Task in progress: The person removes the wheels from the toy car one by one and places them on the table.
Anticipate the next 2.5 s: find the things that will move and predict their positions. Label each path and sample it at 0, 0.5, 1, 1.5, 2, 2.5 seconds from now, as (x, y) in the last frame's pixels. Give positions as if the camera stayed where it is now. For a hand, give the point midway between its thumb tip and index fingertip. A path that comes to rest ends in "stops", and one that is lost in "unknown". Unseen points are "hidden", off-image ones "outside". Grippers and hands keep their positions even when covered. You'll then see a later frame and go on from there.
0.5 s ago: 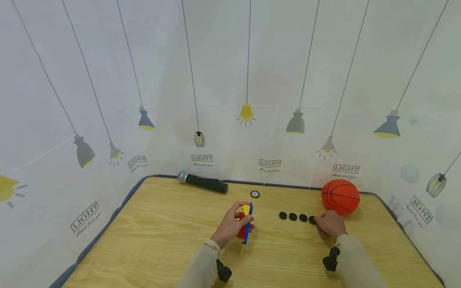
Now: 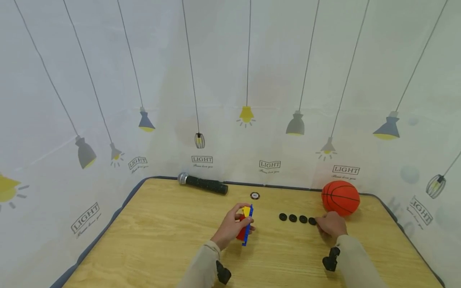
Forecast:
red, yellow and blue toy car: (246, 224) (248, 225) (253, 226) (257, 228) (259, 221) (260, 218)
left hand: (251, 208) (255, 209) (258, 215) (260, 215) (254, 215) (250, 211)
right hand: (315, 222) (302, 204) (271, 210) (261, 219) (266, 215) (268, 214)

